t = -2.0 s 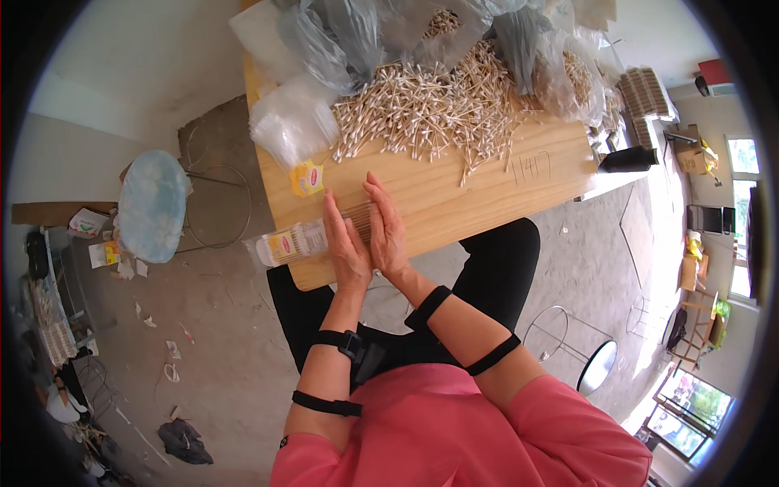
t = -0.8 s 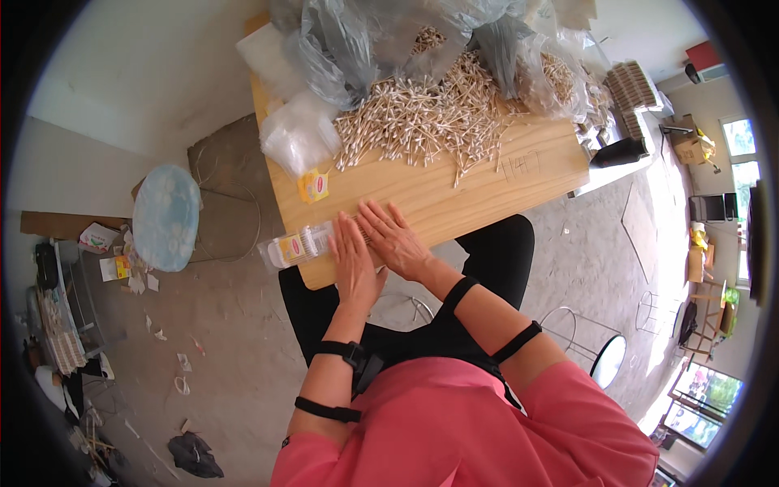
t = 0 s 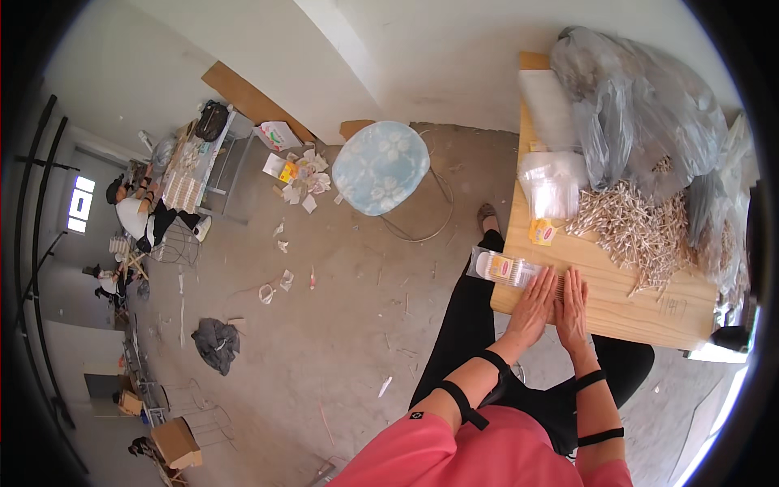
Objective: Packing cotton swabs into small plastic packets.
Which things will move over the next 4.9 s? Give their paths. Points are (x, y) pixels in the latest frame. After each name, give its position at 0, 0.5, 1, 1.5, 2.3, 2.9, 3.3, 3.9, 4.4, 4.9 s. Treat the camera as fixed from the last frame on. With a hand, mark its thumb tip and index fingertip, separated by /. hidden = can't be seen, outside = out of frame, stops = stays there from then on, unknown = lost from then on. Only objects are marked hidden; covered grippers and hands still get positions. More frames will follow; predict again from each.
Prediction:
bunch of cotton swabs: (559, 290) (553, 285) (548, 280) (539, 278) (528, 275) stops
left hand: (545, 315)/(557, 273) (555, 304)/(560, 273) (512, 301)/(508, 250) (504, 300)/(509, 254) (507, 296)/(507, 253) (507, 297)/(507, 253) (505, 291)/(505, 251) (497, 266)/(492, 239) (508, 290)/(506, 254) unknown
right hand: (560, 300)/(569, 273) (559, 300)/(565, 276) (545, 297)/(553, 271) (533, 297)/(540, 267) (519, 292)/(528, 261) (520, 288)/(527, 261) (524, 286)/(535, 259) (531, 271)/(530, 264) stops

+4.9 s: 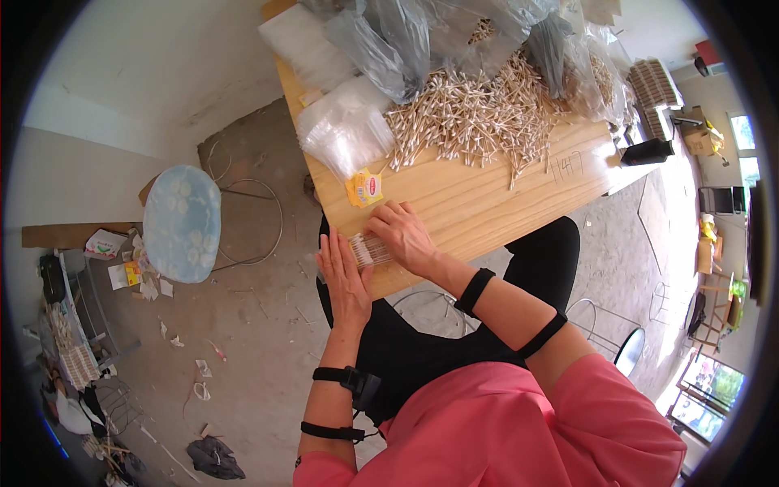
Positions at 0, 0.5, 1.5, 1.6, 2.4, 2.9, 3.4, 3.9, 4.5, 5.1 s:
bunch of cotton swabs: (374, 248) (372, 250) (366, 248) (365, 248) (343, 254) stops
single cotton swab: hidden hidden hidden hidden (327, 243) hidden hidden hidden (376, 177) (384, 184)
right hand: (376, 237)/(371, 233) (377, 237)/(374, 232) (388, 234)/(373, 213) (388, 233)/(373, 212) (361, 231)/(347, 215) (386, 228)/(373, 217) (399, 216)/(386, 210) (422, 180)/(416, 174) (542, 273)/(548, 271) (444, 236)/(455, 237)

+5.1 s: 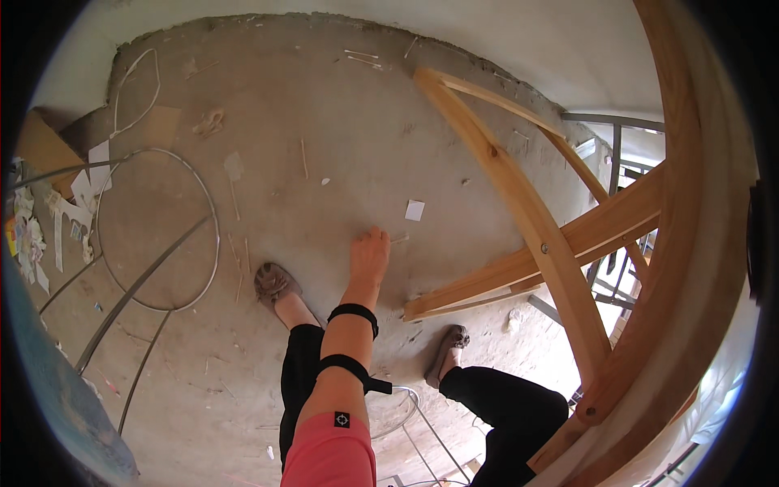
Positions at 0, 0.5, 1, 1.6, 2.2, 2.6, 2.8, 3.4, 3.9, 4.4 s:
single cotton swab: (397, 240) (283, 422) hidden hidden hidden hidden hidden hidden hidden hidden
left hand: (382, 241)/(380, 241) (294, 437)/(303, 443) unknown
right hand: (529, 460)/(537, 460) (532, 446)/(536, 450) (551, 401)/(550, 403) unknown

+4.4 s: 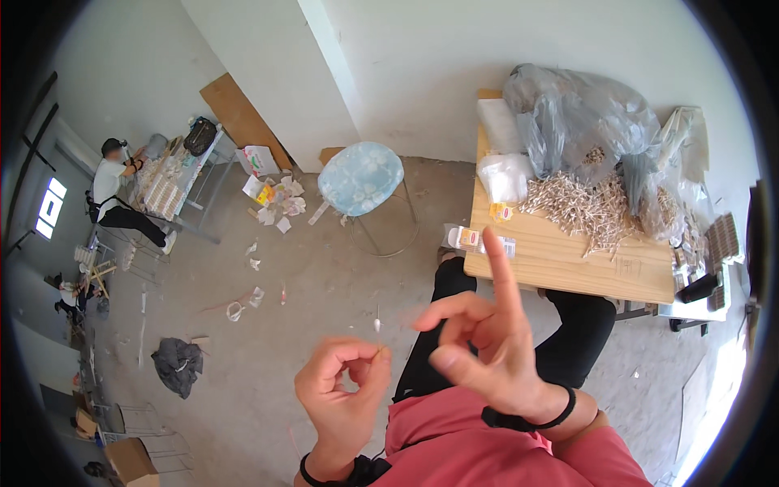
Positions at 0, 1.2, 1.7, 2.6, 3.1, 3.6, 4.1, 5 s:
clear plastic packet with yellow label: (476, 240) (476, 240) (487, 244) (484, 244) (478, 242) (477, 244) (475, 248) (474, 257)
bunch of cotton swabs: (466, 237) (466, 237) (469, 243) (467, 249) (461, 246) (457, 249) (468, 256) (467, 255)
single cotton swab: (379, 337) (490, 275) (499, 247) (490, 242) hidden hidden hidden hidden
left hand: (384, 351)/(372, 352) (477, 279)/(481, 280) (468, 259)/(465, 226) (473, 265)/(463, 234) (471, 261)/(460, 230) (464, 267)/(459, 234) (468, 275)/(467, 238) (451, 240)/(450, 253)
right hand: (430, 355)/(487, 233) (499, 288)/(501, 282) (507, 262)/(510, 256) (501, 257)/(502, 248) (486, 249)/(490, 246) (488, 251)/(492, 245) (485, 246)/(488, 244) (491, 245)/(490, 234)

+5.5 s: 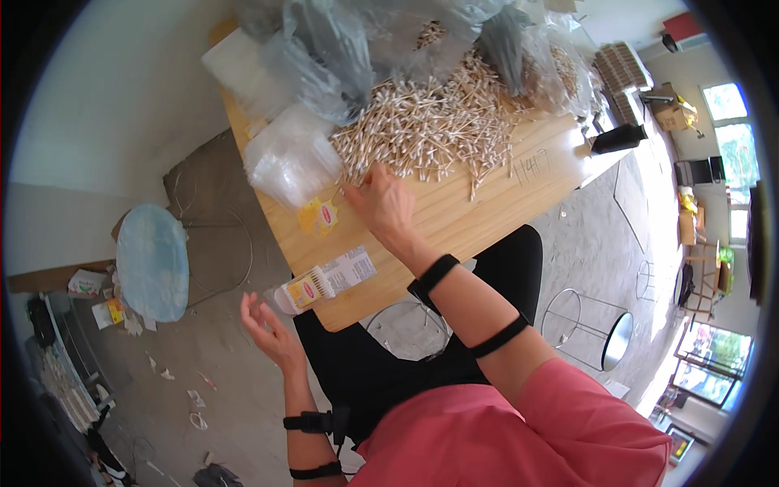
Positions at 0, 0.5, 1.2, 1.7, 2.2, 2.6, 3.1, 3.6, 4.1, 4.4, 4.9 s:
clear plastic packet with yellow label: (321, 281) (315, 276) (304, 289) (302, 299) (296, 307) (298, 304) (300, 301) (325, 278) stops
bunch of cotton swabs: (304, 290) (298, 286) (290, 295) (289, 306) (283, 312) (284, 311) (285, 309) (301, 288) stops
single cotton swab: hidden hidden hidden hidden hidden hidden hidden (403, 216) (415, 200) (404, 235) (409, 249)
left hand: (264, 306)/(248, 293) (353, 293)/(350, 281) (329, 326)/(297, 284) (332, 332)/(292, 290) (322, 330)/(291, 285) unknown
right hand: (354, 181)/(371, 181) (422, 210)/(429, 206) (351, 332)/(342, 301) (350, 340)/(335, 302) (347, 345)/(329, 305) (348, 346)/(328, 306) (347, 345)/(330, 310) (403, 225)/(409, 220) (422, 223)/(422, 217) (422, 199)/(427, 193) (409, 207)/(417, 201)

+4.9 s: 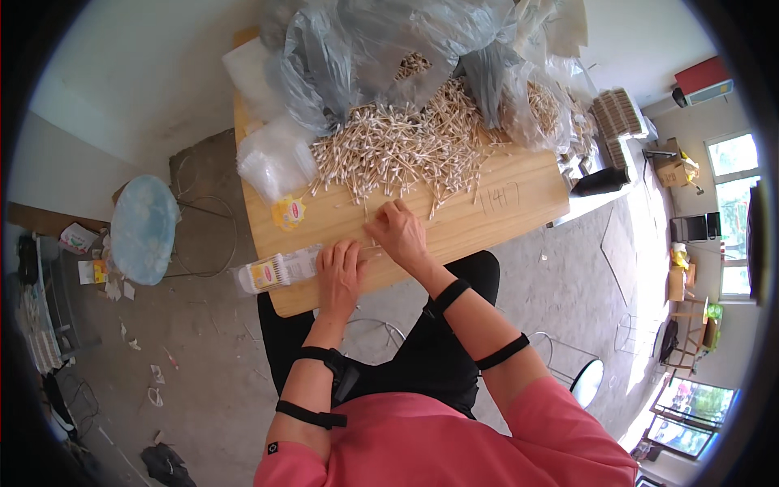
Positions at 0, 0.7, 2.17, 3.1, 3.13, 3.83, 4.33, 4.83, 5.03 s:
single cotton swab: (366, 214) (385, 216) (364, 241) hidden hidden (373, 245) stops
single cotton swab: hidden (390, 205) (364, 233) hidden hidden (370, 240) stops
single cotton swab: hidden hidden hidden hidden hidden (362, 191) (370, 238) stops
right hand: (373, 220)/(382, 216) (397, 217)/(399, 212) (383, 233)/(385, 228) (358, 198)/(365, 197) (362, 197)/(369, 196) (373, 198)/(375, 197) (385, 219)/(386, 216) (379, 209)/(384, 208) (373, 206)/(378, 205)

